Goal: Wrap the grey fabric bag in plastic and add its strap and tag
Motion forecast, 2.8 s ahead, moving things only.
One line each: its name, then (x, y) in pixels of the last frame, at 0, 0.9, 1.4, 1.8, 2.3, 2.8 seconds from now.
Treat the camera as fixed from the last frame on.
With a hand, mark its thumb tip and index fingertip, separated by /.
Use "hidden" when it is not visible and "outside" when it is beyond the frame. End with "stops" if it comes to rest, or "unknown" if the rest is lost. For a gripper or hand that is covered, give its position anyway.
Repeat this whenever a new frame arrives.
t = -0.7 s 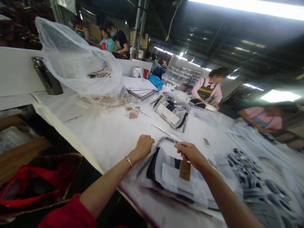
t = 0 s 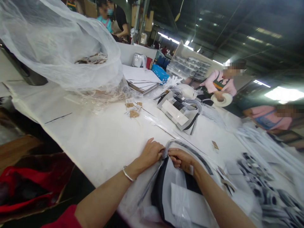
brown paper hang tag: (191, 170) hidden hidden hidden (154, 146) (151, 143)
grey and black fabric bag: (183, 196) (181, 189) (180, 184) (177, 187) (185, 200) (190, 200)
left hand: (162, 153)/(164, 153) (162, 148)/(159, 151) (162, 150)/(162, 152) (160, 153)/(160, 147) (154, 140)/(155, 139) (154, 138)/(153, 137)
right hand: (167, 153)/(170, 157) (169, 157)/(166, 153) (157, 153)/(159, 149) (161, 148)/(161, 150) (170, 157)/(167, 150) outside/(159, 183)

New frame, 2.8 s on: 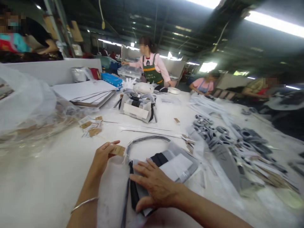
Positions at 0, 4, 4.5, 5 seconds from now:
brown paper hang tag: (118, 150) (130, 153) stops
grey and black fabric bag: (161, 174) (160, 159) stops

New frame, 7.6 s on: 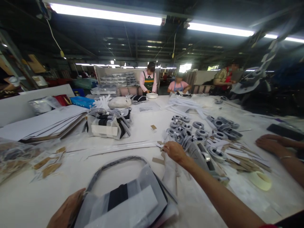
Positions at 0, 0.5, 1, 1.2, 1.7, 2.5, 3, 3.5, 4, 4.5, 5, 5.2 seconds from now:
grey and black fabric bag: hidden (145, 177) (145, 177) (145, 177) (145, 177) (126, 218) (124, 218) (128, 210) (135, 207) (134, 210) (130, 220) (129, 220)
coiled grey strap: hidden hidden (185, 126) (180, 128) (127, 180) (120, 178) (119, 177) (122, 176) (122, 174) (122, 174) (122, 172) (123, 171)
small cardboard strip: hidden hidden hidden hidden hidden hidden hidden hidden hidden (148, 145) (119, 179) (122, 177)
right hand: (166, 147)/(166, 149) (186, 130)/(182, 131) (188, 126)/(189, 127) (181, 126)/(182, 125) (132, 170)/(135, 171) (121, 170)/(123, 167) (121, 169)/(123, 166) (122, 168)/(121, 164) (164, 148)/(164, 149) (148, 139)/(150, 140) (123, 182)/(120, 183) (126, 175)/(125, 177)

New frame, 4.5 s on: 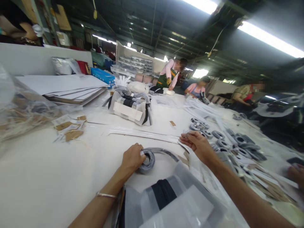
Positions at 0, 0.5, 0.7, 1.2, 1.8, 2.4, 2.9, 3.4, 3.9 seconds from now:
grey and black fabric bag: (171, 204) (166, 214) (165, 213) (164, 210) (161, 205) (157, 198) (158, 180) (157, 189) (161, 200)
coiled grey strap: (146, 161) (148, 159) (148, 158) (149, 158) (146, 159) (145, 160) (144, 164) (142, 169) (146, 164)
small cardboard strip: (184, 141) (158, 168) (159, 165) (155, 165) (149, 160) (143, 153) (141, 143) (141, 147) (144, 146)
left hand: (141, 155)/(143, 152) (142, 153)/(144, 148) (142, 153)/(144, 147) (143, 153)/(145, 148) (143, 151)/(144, 145) (145, 144)/(145, 155) (146, 149)/(142, 152) (141, 150)/(140, 153) (143, 151)/(141, 154)
right hand: (187, 134)/(186, 135) (164, 173)/(160, 172) (164, 165)/(162, 166) (154, 163)/(155, 164) (151, 153)/(144, 154) (149, 154)/(141, 150) (149, 157)/(145, 158) (144, 155)/(143, 161) (145, 154)/(147, 149)

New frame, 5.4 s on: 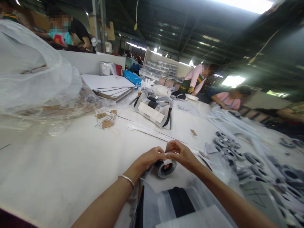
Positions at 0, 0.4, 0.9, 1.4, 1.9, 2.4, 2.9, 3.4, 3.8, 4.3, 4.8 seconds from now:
grey and black fabric bag: (178, 208) (177, 206) (178, 205) (177, 206) (179, 206) (179, 205) (181, 208) (185, 216) (183, 217) (183, 221) (181, 227)
coiled grey strap: (166, 167) (165, 166) (165, 169) (165, 172) (166, 170) (169, 168) (171, 171) (180, 179) (172, 175) (169, 172) (167, 170)
small cardboard strip: (167, 157) (167, 150) (166, 156) (167, 156) (168, 155) (170, 160) (172, 168) (174, 177) (171, 172) (171, 169) (168, 166)
left hand: (168, 159)/(164, 155) (169, 157)/(166, 154) (168, 158)/(166, 154) (169, 157)/(166, 155) (170, 164)/(170, 160) (170, 168)/(173, 151) (174, 171)/(172, 150) (175, 182)/(177, 155) (169, 171)/(172, 166) (170, 166)/(169, 164) (170, 162)/(169, 161)
right hand: (167, 155)/(168, 149) (169, 158)/(171, 149) (170, 162)/(168, 163) (171, 160)/(170, 162) (172, 155)/(172, 157) (169, 155)/(172, 153) (171, 163)/(174, 161) (174, 171)/(181, 170) (172, 163)/(173, 168) (172, 161)/(170, 164) (172, 170)/(167, 164)

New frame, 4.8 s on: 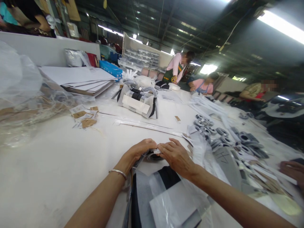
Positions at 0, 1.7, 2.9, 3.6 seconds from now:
grey and black fabric bag: (171, 196) (169, 188) (171, 195) (173, 192)
coiled grey strap: (156, 155) (153, 145) stops
small cardboard strip: (156, 151) hidden hidden (157, 143)
left hand: (158, 147)/(157, 147) (156, 140)/(153, 140) (156, 142)/(153, 137) (157, 142)/(154, 135)

